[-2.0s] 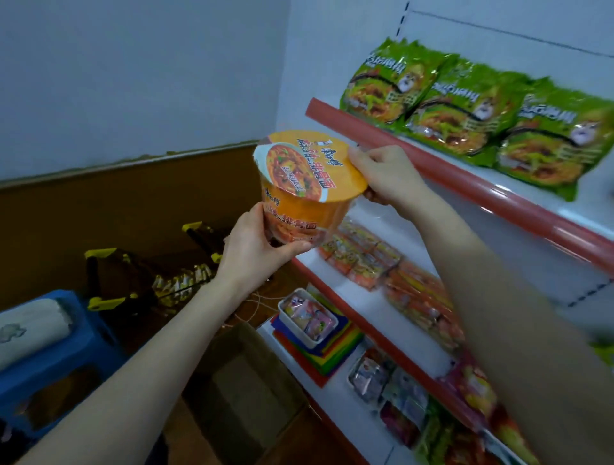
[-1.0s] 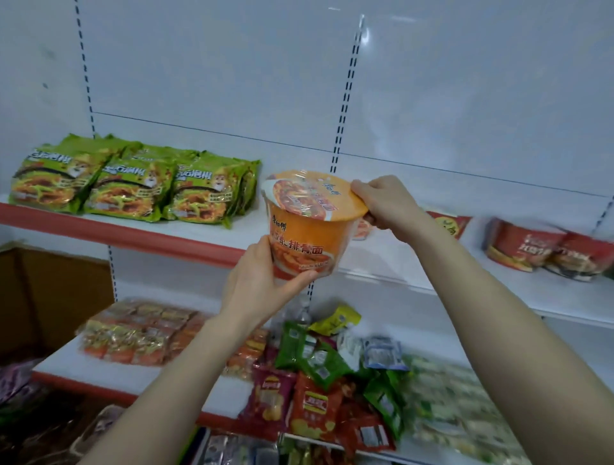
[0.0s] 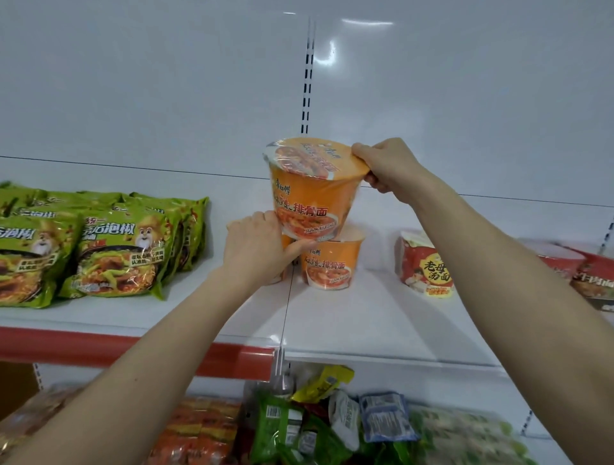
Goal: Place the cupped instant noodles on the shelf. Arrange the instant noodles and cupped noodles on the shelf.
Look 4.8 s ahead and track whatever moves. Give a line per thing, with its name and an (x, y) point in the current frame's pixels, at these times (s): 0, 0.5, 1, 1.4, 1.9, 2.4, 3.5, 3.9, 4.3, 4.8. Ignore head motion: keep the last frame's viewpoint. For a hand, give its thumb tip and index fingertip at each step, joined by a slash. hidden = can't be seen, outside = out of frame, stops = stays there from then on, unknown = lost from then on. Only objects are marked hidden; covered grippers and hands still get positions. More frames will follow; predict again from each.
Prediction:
orange noodle cup: (315, 190) (307, 190) (303, 205) stops
left hand: (316, 240)/(269, 222) (317, 228)/(272, 228) (310, 231)/(270, 232) (298, 226)/(280, 234) (220, 275)/(196, 301) outside outside outside outside outside
right hand: (355, 148)/(371, 163) (334, 156)/(347, 164) (329, 170)/(335, 184) (345, 122)/(344, 147) (183, 186)/(205, 210) outside outside outside outside outside

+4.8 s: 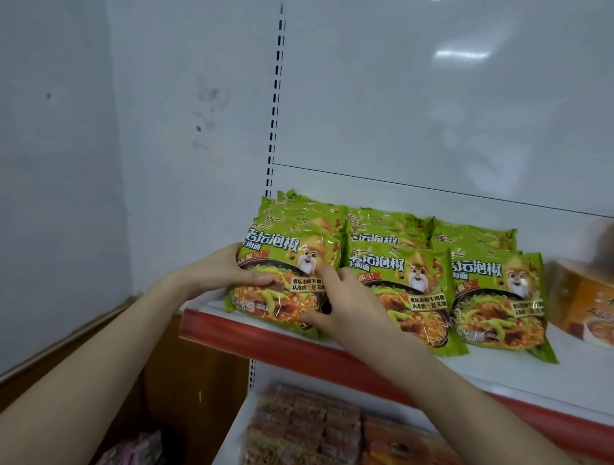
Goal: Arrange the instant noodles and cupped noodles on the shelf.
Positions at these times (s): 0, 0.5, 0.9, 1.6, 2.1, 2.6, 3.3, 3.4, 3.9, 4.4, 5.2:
green instant noodle packet: (285, 273) (283, 270) (285, 265) (286, 259) (294, 260) (282, 261) stops
green instant noodle packet: (401, 295) (401, 295) (401, 295) (401, 295) (387, 296) (385, 280) (376, 274) (375, 275) (381, 277) stops
green instant noodle packet: (499, 303) (499, 303) (499, 303) (499, 303) (499, 303) (499, 303) (499, 303) (499, 303) (488, 298) (483, 291) (474, 291)
left hand: (278, 285)/(277, 260) (275, 275)/(280, 244) (284, 246)/(283, 220) (277, 280)/(275, 225) (286, 294)/(283, 241) (335, 313)/(352, 258) (337, 303)/(359, 263) (336, 303)/(358, 263) (379, 304)/(362, 268) (445, 323)/(467, 285) (412, 335)/(434, 299)
right hand: (297, 310)/(311, 264) (290, 308)/(300, 248) (296, 299)/(300, 238) (294, 289)/(306, 240) (379, 335)/(371, 271) (373, 320)/(378, 268) (385, 291)/(421, 235) (378, 298)/(409, 236) (486, 335)/(493, 289) (485, 302)/(497, 278) (483, 251)/(484, 252)

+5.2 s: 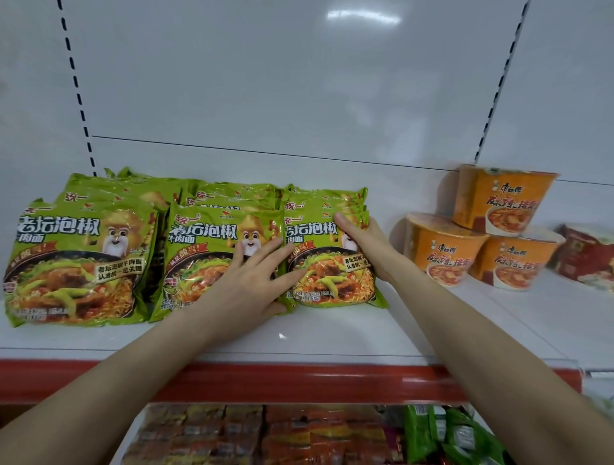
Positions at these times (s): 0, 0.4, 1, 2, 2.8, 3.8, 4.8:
green instant noodle packet: (221, 263) (221, 263) (221, 263) (221, 263) (222, 256) (209, 260) (224, 290)
left hand: (269, 316)/(289, 273) (286, 308)/(298, 242) (261, 307)/(276, 274) (272, 305)/(290, 257) (200, 311)/(222, 269) (157, 309)/(149, 236) (277, 356)/(249, 370)
right hand: (332, 215)/(336, 216) (343, 274)/(355, 241) (330, 290)/(346, 246) (341, 295)/(356, 272) (267, 320)/(259, 291) (244, 312)/(244, 292) (295, 283)/(303, 282)

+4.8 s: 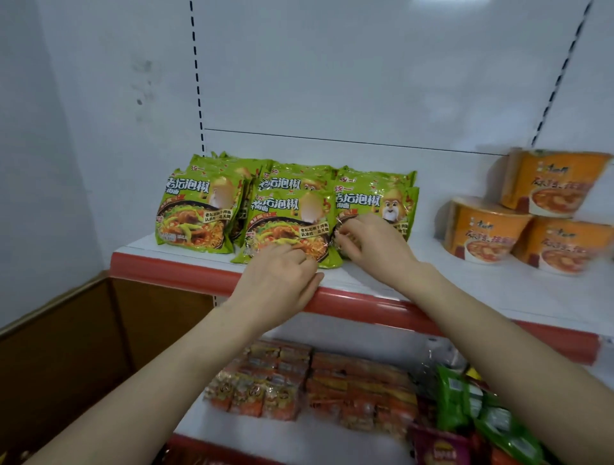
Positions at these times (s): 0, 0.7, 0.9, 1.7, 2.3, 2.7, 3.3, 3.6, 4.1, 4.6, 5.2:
left hand: (319, 270)/(300, 280) (279, 293)/(255, 308) (247, 262)/(236, 263) (249, 258)/(249, 247) (275, 237)/(271, 233) (271, 242)/(265, 244) (453, 358)/(420, 369) outside/(568, 413) (602, 298)/(549, 302) (567, 302)/(521, 292) (567, 302)/(523, 292)
right hand: (338, 232)/(345, 235) (347, 251)/(350, 251) (323, 248)/(332, 241) (316, 252)/(299, 232) (313, 246)/(289, 228) (310, 244)/(290, 230) (485, 291)/(481, 299) outside outside outside/(605, 222) (606, 224)/(594, 219)

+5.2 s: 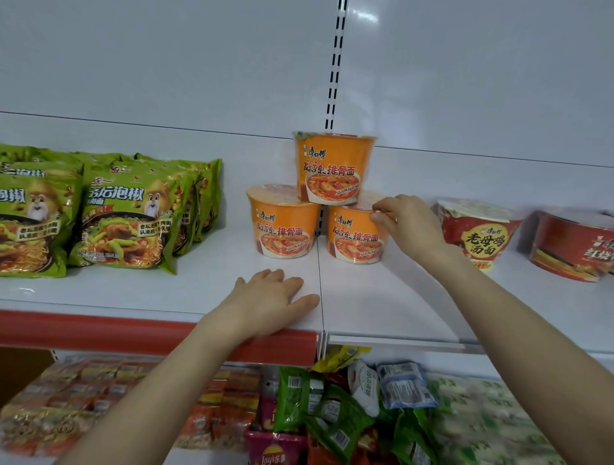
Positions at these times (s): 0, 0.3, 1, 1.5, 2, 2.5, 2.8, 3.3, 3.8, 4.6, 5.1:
left hand: (315, 295)/(299, 286) (316, 295)/(300, 285) (316, 295)/(300, 285) (316, 296)/(295, 287) (310, 247)/(265, 210) (299, 249)/(260, 209) (297, 247)/(261, 208) (296, 246)/(261, 206) (309, 249)/(283, 226) (290, 271)/(268, 271) (290, 272)/(268, 273)
right hand: (376, 209)/(374, 205) (373, 210)/(375, 209) (374, 211)/(371, 207) (385, 201)/(379, 195) (352, 261)/(365, 237) (348, 254)/(369, 236) (344, 251)/(372, 231) (344, 250)/(373, 232) (377, 239)/(398, 234) (353, 142)/(351, 133) (366, 138)/(380, 115)

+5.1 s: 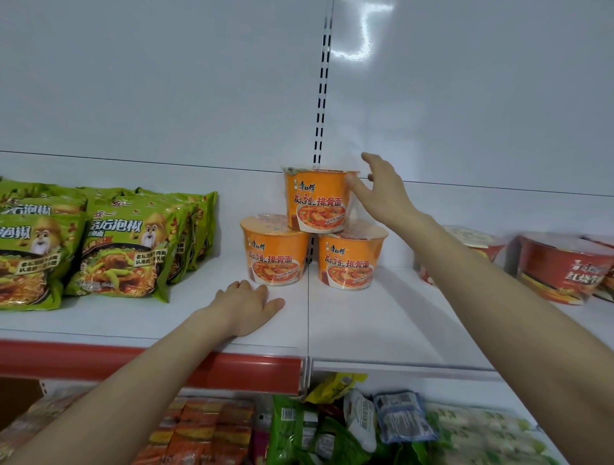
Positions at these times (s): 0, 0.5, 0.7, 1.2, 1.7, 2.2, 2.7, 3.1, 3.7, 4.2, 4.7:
left hand: (280, 299)/(259, 300) (389, 321)/(362, 318) (462, 389)/(418, 386) (575, 372)/(517, 339) (583, 375)/(505, 341) (589, 377)/(507, 337) (589, 376)/(509, 335) (589, 376)/(506, 337) (591, 376)/(508, 346) outside/(588, 341) outside
right hand: (347, 173)/(360, 152) (425, 278)/(426, 289) (494, 315)/(494, 327) (577, 281)/(572, 284) (491, 258)/(482, 238) (491, 257)/(481, 238) (494, 257)/(484, 240) (491, 256)/(481, 239) (542, 264)/(530, 246) outside outside

